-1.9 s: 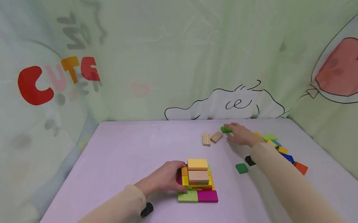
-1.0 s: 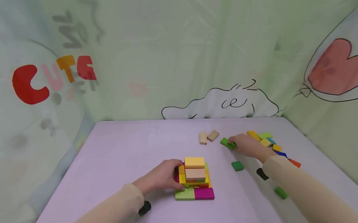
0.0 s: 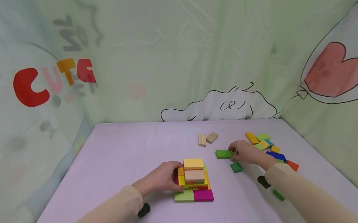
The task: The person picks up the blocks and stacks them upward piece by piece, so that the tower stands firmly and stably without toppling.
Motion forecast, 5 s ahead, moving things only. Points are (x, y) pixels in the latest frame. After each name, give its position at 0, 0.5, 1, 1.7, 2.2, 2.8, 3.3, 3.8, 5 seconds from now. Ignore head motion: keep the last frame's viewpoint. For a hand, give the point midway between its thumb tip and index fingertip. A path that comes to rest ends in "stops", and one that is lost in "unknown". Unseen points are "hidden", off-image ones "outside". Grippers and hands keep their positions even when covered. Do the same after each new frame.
green rectangular block: (224, 154) (218, 149) (196, 171) stops
dark blue rectangular block: (276, 156) (276, 156) (276, 156) (276, 156) (276, 156) (276, 156) (276, 156) (276, 156) (247, 163)
right hand: (237, 156) (232, 154) (213, 173) (211, 174) (205, 169) (202, 169) (220, 152) (278, 150) (260, 164)

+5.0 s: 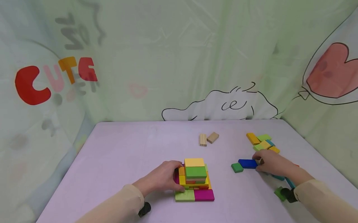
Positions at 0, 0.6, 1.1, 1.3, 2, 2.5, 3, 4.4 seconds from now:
dark blue rectangular block: (248, 164) (237, 149) (198, 158) (195, 160) stops
orange-yellow rectangular block: (253, 139) (253, 139) (253, 139) (253, 139) (253, 139) (253, 139) (250, 137) (234, 155)
right hand: (261, 165) (250, 155) (213, 162) (210, 162) (209, 163) (224, 139) (254, 137) (249, 159)

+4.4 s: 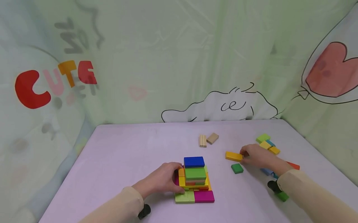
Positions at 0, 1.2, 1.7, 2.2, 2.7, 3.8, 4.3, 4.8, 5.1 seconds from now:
orange-yellow rectangular block: (234, 156) (196, 170) stops
right hand: (249, 159) (213, 172) (213, 172) (207, 166) (206, 167) (209, 157) (254, 132) unknown

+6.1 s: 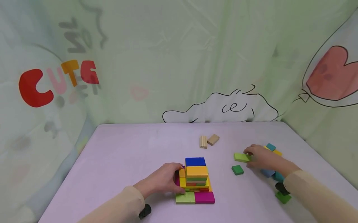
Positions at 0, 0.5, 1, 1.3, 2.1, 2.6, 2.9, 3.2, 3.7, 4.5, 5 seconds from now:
lime green rectangular block: (242, 157) (243, 157) (211, 150) (197, 156) (196, 159) stops
teal rectangular block: (293, 185) (293, 185) (293, 185) (293, 185) (293, 185) (293, 185) (293, 185) (293, 185) (293, 185) (279, 180) (249, 187)
right hand: (253, 160) (257, 159) (226, 155) (213, 158) (210, 161) (211, 161) (211, 159) (231, 151) (281, 168) (285, 183) (257, 188)

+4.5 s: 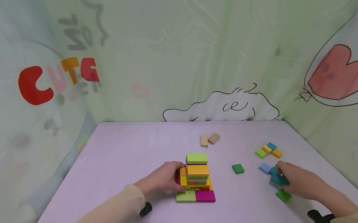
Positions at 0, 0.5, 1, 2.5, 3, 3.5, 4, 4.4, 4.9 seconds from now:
teal rectangular block: (280, 180) (250, 186) (251, 186) (198, 167) stops
right hand: (286, 182) (257, 187) (265, 188) (217, 170) (215, 168) (208, 163) stops

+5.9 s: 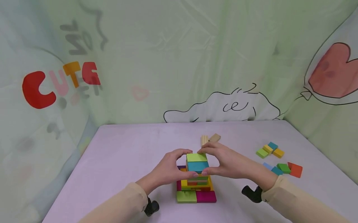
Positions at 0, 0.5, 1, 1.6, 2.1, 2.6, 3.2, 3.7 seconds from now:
small dark green square block: hidden hidden (238, 169) (238, 169) (236, 163) (198, 155) (192, 156) (192, 156)
right hand: (208, 164) (208, 164) (225, 147) (248, 169) (244, 165) (210, 157) (203, 158) (238, 145)

